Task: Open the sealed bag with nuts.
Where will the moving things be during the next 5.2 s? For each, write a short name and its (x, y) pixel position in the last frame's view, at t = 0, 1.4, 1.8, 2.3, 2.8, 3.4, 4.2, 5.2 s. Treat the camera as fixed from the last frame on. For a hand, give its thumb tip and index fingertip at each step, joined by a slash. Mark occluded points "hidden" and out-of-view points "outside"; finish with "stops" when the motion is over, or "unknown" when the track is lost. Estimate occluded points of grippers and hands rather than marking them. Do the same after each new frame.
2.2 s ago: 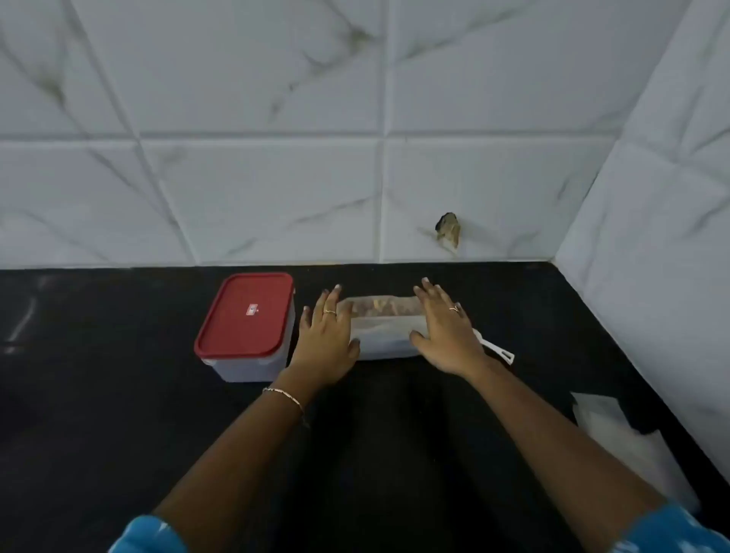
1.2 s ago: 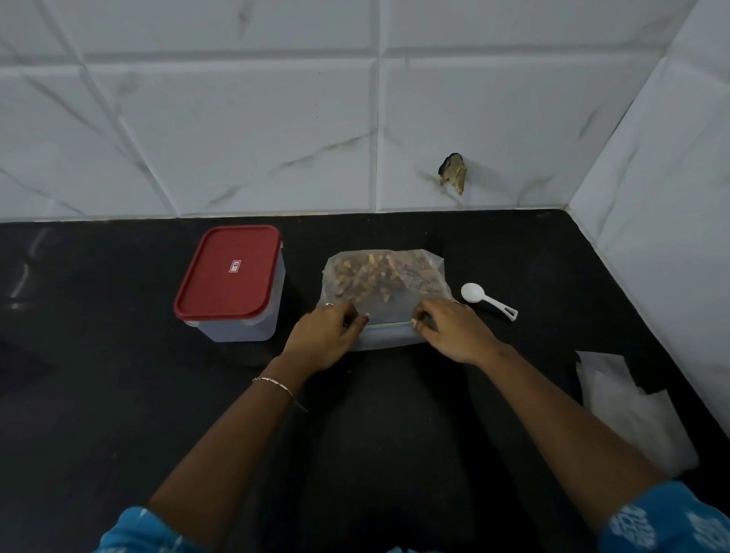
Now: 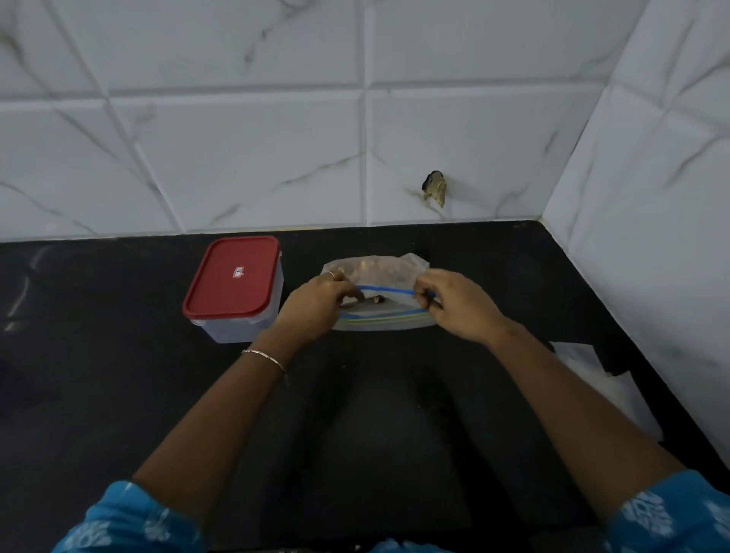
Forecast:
large zip bag of nuts with blue seal: (380, 295) (370, 239) (373, 236) (371, 239) (377, 256) (384, 271) (378, 271) (372, 267)
left hand: (339, 297)/(361, 295) (310, 225)/(333, 154) (315, 208)/(358, 184) (306, 222)/(344, 175) (349, 246)/(331, 225) (338, 260)/(357, 232) (305, 253)/(313, 254) (321, 261)/(306, 237)
right hand: (428, 303)/(419, 306) (435, 183)/(418, 162) (435, 179)/(436, 182) (448, 181)/(432, 174) (433, 282)/(411, 210) (443, 256)/(416, 233) (447, 254)/(439, 248) (432, 269)/(450, 253)

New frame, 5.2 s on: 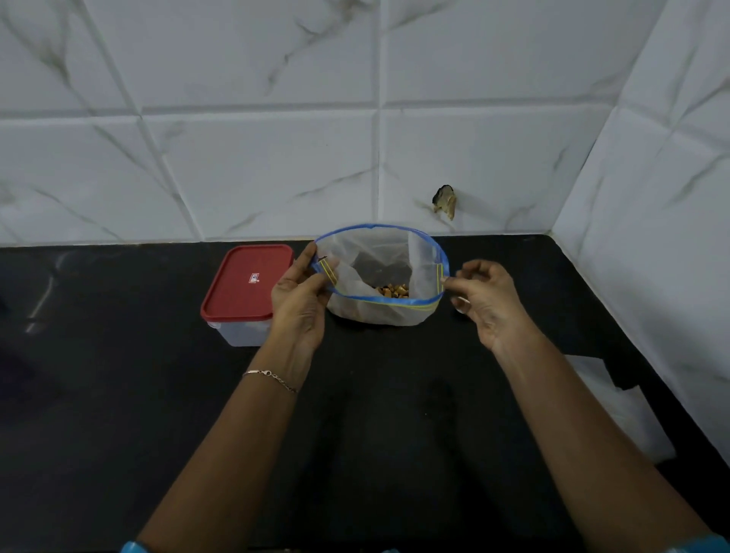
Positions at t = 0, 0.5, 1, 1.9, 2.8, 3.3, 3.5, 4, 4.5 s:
large zip bag of nuts with blue seal: (382, 277) (385, 280) (389, 284) (381, 286) (388, 299) (391, 292) (393, 290) (394, 306) (386, 311)
left hand: (334, 270)/(320, 247) (336, 288)/(338, 294) (324, 295)/(340, 285) (336, 263)/(352, 277) (327, 286)/(337, 287) (325, 276)/(337, 266) (347, 264)/(347, 267) (341, 286)/(324, 276) (328, 295)/(338, 288)
right hand: (441, 281)/(458, 265) (442, 298)/(443, 293) (446, 289)/(430, 280) (416, 278)/(417, 246) (437, 270)/(419, 280) (457, 258)/(440, 257) (451, 253)/(440, 258) (459, 284)/(452, 271) (440, 299)/(430, 287)

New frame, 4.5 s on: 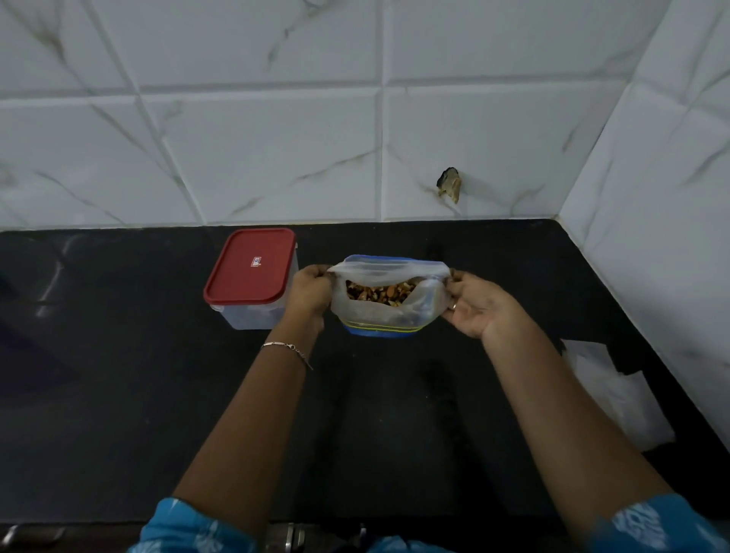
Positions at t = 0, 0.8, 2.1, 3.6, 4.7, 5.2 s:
large zip bag of nuts with blue seal: (388, 295) (383, 291) (379, 309) (387, 278) (390, 308) (386, 301)
left hand: (330, 278)/(340, 272) (322, 264)/(321, 269) (320, 269)/(324, 280) (328, 239)/(338, 280) (334, 292)/(340, 292) (356, 317)/(354, 275)
right hand: (442, 283)/(433, 270) (438, 260)/(439, 256) (417, 283)/(430, 284) (441, 259)/(408, 265) (440, 287)/(440, 276) (421, 325)/(418, 276)

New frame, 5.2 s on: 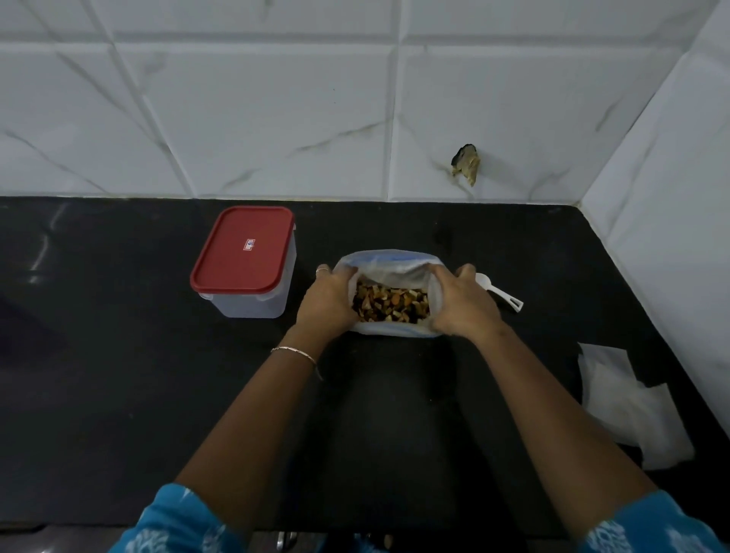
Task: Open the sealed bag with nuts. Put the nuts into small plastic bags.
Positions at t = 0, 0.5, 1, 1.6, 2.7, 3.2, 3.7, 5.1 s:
small clear plastic bag: (656, 424) (656, 424) (656, 424) (656, 424) (650, 387) (488, 329) (404, 331) (343, 294)
left hand: (358, 310)/(357, 264) (359, 309)/(348, 264) (358, 324)/(353, 275) (473, 336)/(480, 323) (667, 423)/(639, 399) (485, 343)/(482, 353) (397, 318)/(395, 327) (341, 281)/(338, 285)
right hand: (428, 322)/(428, 268) (429, 324)/(417, 265) (425, 332)/(419, 277) (562, 364)/(568, 340) (658, 415)/(656, 416) (496, 348)/(494, 349) (409, 330)/(403, 333) (352, 278)/(347, 280)

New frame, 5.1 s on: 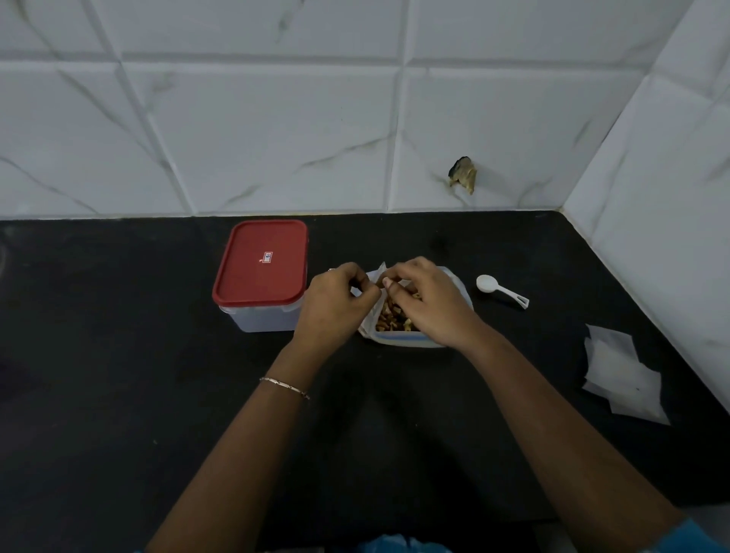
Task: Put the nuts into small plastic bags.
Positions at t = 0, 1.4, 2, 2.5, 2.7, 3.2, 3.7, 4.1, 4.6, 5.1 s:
small clear plastic bag: (374, 299) (401, 335) (412, 322) (416, 307) (412, 309) (384, 313) (349, 339) (359, 342) (363, 344) (374, 354)
white plastic measuring spoon: (502, 290) (502, 290) (502, 290) (502, 290) (501, 289) (503, 285) (433, 302) (427, 299) (421, 311) (418, 326)
left hand: (373, 285)/(372, 289) (424, 361)/(394, 299) (439, 342)/(409, 295) (441, 323)/(421, 284) (438, 320)/(415, 284) (405, 322)/(384, 285) (369, 348)/(343, 307) (375, 351)/(354, 312) (376, 351)/(364, 320) (386, 358)/(378, 329)
right hand: (386, 281)/(379, 284) (416, 321)/(399, 310) (478, 281)/(471, 284) (510, 307)/(520, 295) (518, 299)/(523, 291) (512, 295)/(510, 295) (451, 315)/(439, 299) (446, 316)/(432, 297) (441, 323)/(423, 303) (437, 331)/(416, 325)

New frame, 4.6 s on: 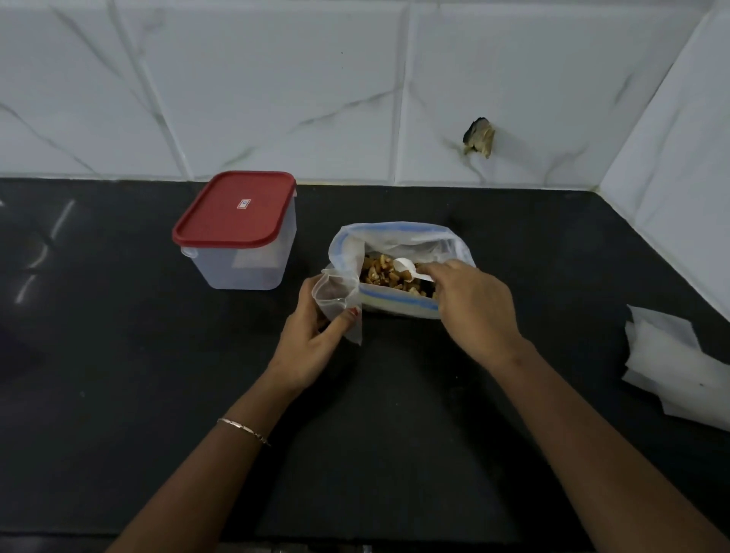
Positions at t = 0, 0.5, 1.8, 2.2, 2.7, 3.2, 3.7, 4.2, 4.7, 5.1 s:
small clear plastic bag: (339, 301) (351, 314) (346, 301) (346, 300) (345, 294) (341, 295) (351, 307) (344, 314) stops
white plastic measuring spoon: (415, 273) (408, 345) (415, 344) (384, 356) (362, 372) (343, 371) (402, 353) (385, 314) (390, 327) (407, 344)
left hand: (354, 309)/(341, 271) (364, 317)/(356, 282) (362, 307)/(347, 273) (364, 306)/(344, 266) (375, 311)/(346, 266) (366, 307)/(340, 264) (373, 315)/(365, 271) (359, 310)/(353, 283) (356, 314)/(346, 284) (365, 316)/(350, 294)
right hand: (438, 286)/(418, 262) (432, 295)/(408, 287) (446, 289)/(425, 281) (427, 286)/(402, 281) (388, 297)/(367, 279) (393, 305)/(379, 281) (430, 279)/(419, 274) (410, 267)/(391, 264) (411, 273)/(395, 269) (434, 286)/(416, 281)

